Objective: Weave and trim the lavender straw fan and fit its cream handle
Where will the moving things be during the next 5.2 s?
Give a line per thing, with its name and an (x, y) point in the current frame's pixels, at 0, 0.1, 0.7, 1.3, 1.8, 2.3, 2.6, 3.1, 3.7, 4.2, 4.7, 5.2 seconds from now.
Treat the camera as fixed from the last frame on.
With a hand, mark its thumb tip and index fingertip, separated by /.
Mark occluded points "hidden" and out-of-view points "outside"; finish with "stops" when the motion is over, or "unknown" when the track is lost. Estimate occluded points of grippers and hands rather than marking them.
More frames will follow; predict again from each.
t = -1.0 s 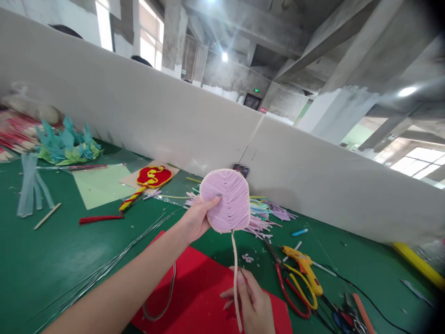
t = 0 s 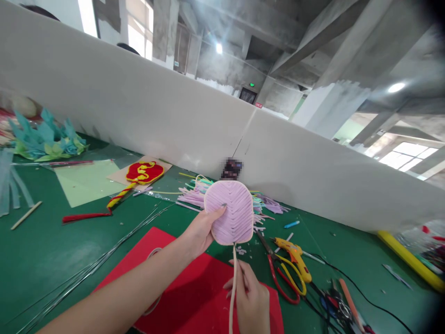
lavender woven fan with cream handle: (229, 212) (230, 214) (230, 220) (229, 222) (228, 222) (225, 223) (223, 224) (226, 224) (222, 227) (224, 221) (227, 223) (225, 225)
left hand: (227, 207)/(231, 202) (229, 211)/(233, 206) (228, 216)/(232, 212) (229, 220)/(231, 214) (226, 221)/(229, 214) (225, 222)/(226, 213) (224, 221)/(224, 215) (224, 222)/(226, 215) (223, 224)/(223, 221) (229, 220)/(228, 213) (230, 226)/(231, 218) (230, 226)/(227, 219)
right hand: (239, 268)/(231, 262) (239, 268)/(230, 270) (239, 271)/(235, 289) (240, 271)/(242, 299) (247, 265)/(250, 295) (239, 272)/(248, 301) (238, 275)/(239, 301) (241, 270)/(245, 296) (236, 274)/(235, 295) (233, 272)/(234, 298) (239, 268)/(240, 298) (235, 270)/(242, 300)

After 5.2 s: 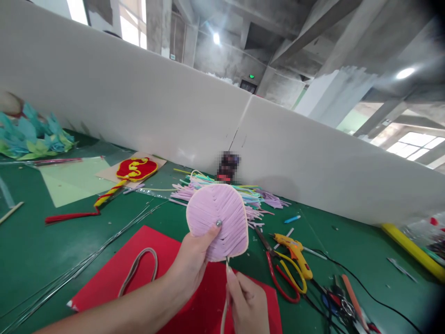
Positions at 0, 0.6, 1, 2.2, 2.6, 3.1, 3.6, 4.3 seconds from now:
lavender woven fan with cream handle: (218, 223) (216, 223) (217, 223) (192, 258) (235, 257) (177, 301) (166, 280) (168, 269)
left hand: (222, 224)/(220, 216) (221, 226)/(218, 219) (220, 225)/(220, 218) (199, 269)/(195, 248) (141, 274)/(184, 246) outside/(169, 301) (152, 329)/(163, 273) (158, 297)/(162, 255)
right hand: (228, 272)/(235, 304) (228, 276)/(226, 302) (227, 273)/(233, 304) outside outside outside outside outside

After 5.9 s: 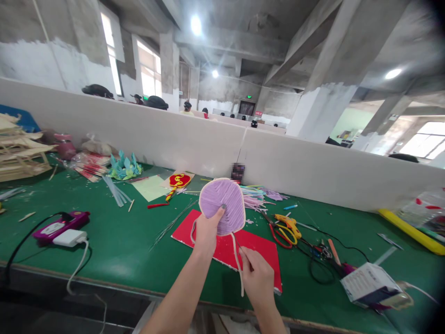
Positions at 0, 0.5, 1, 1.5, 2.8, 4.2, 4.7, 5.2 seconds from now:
lavender woven fan with cream handle: (222, 207) (231, 209) (223, 206) (224, 205) (223, 176) (235, 178) stops
left hand: (225, 207)/(220, 203) (232, 210)/(229, 205) (225, 207)/(220, 204) (227, 206)/(222, 203) (225, 179)/(223, 175) (229, 185)/(229, 185) (230, 182)/(229, 184) (227, 182)/(225, 187)
right hand: (244, 255)/(239, 251) (237, 263)/(239, 273) (239, 252)/(235, 259) (238, 248)/(237, 257) (230, 214)/(225, 218) (234, 192)/(238, 185) (237, 186)/(236, 185) (236, 187)/(234, 187)

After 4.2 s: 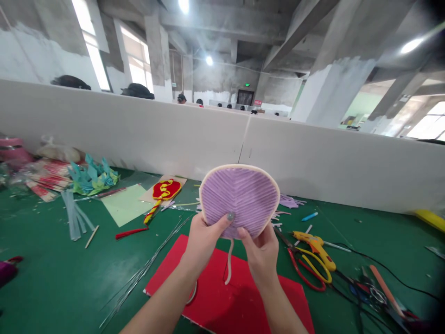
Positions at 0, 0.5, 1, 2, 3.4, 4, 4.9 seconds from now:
lavender woven fan with cream handle: (240, 201) (242, 200) (239, 202) (238, 201) (210, 206) (219, 271) (219, 290)
left hand: (230, 215)/(229, 211) (231, 211)/(229, 211) (226, 211)/(223, 217) (228, 206)/(223, 209) (212, 211)/(208, 207) (203, 248)/(205, 238) (235, 279)/(226, 270)
right hand: (239, 228)/(245, 213) (245, 217)/(241, 213) (241, 218)/(239, 215) (239, 216)/(239, 212) (245, 252)/(243, 256) (288, 283)/(276, 276) (278, 296)/(258, 287)

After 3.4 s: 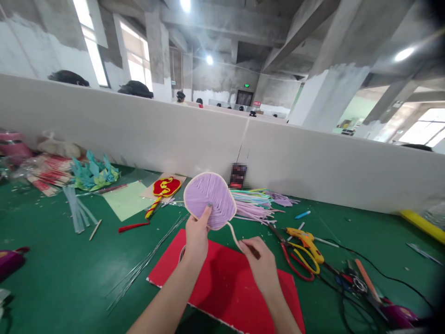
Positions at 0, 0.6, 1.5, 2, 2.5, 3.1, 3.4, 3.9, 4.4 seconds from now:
lavender woven fan with cream handle: (210, 201) (217, 259) (218, 274) (214, 271) (212, 268) (218, 252) (222, 246) (222, 246) (228, 235)
red rectangular mat: (225, 283) (225, 283) (225, 283) (225, 283) (225, 283) (225, 283) (226, 287) (225, 272) (225, 272)
left hand: (212, 206)/(208, 202) (203, 240)/(204, 232) (232, 268)/(224, 260) (232, 266)/(224, 260) (229, 263)/(223, 256) (229, 228)/(231, 217) (206, 226)/(209, 219) (196, 235)/(199, 229) (209, 229)/(208, 226)
right hand: (241, 244)/(240, 247) (280, 271)/(269, 265) (270, 282)/(253, 275) (256, 277)/(256, 289) (265, 281)/(251, 276) (255, 269)/(249, 271) (270, 310)/(275, 275) (271, 293)/(267, 264) (274, 258)/(275, 264)

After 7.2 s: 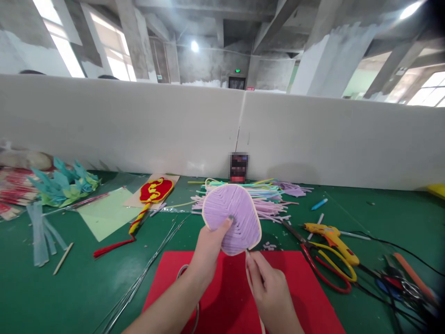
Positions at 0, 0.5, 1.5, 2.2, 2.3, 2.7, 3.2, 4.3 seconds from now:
right hand: (248, 263)/(242, 263) (250, 257)/(249, 277) (246, 259)/(247, 276) (248, 258)/(249, 278) (250, 260)/(249, 280) (256, 267)/(251, 281) (247, 260)/(250, 278) (252, 265)/(253, 287)

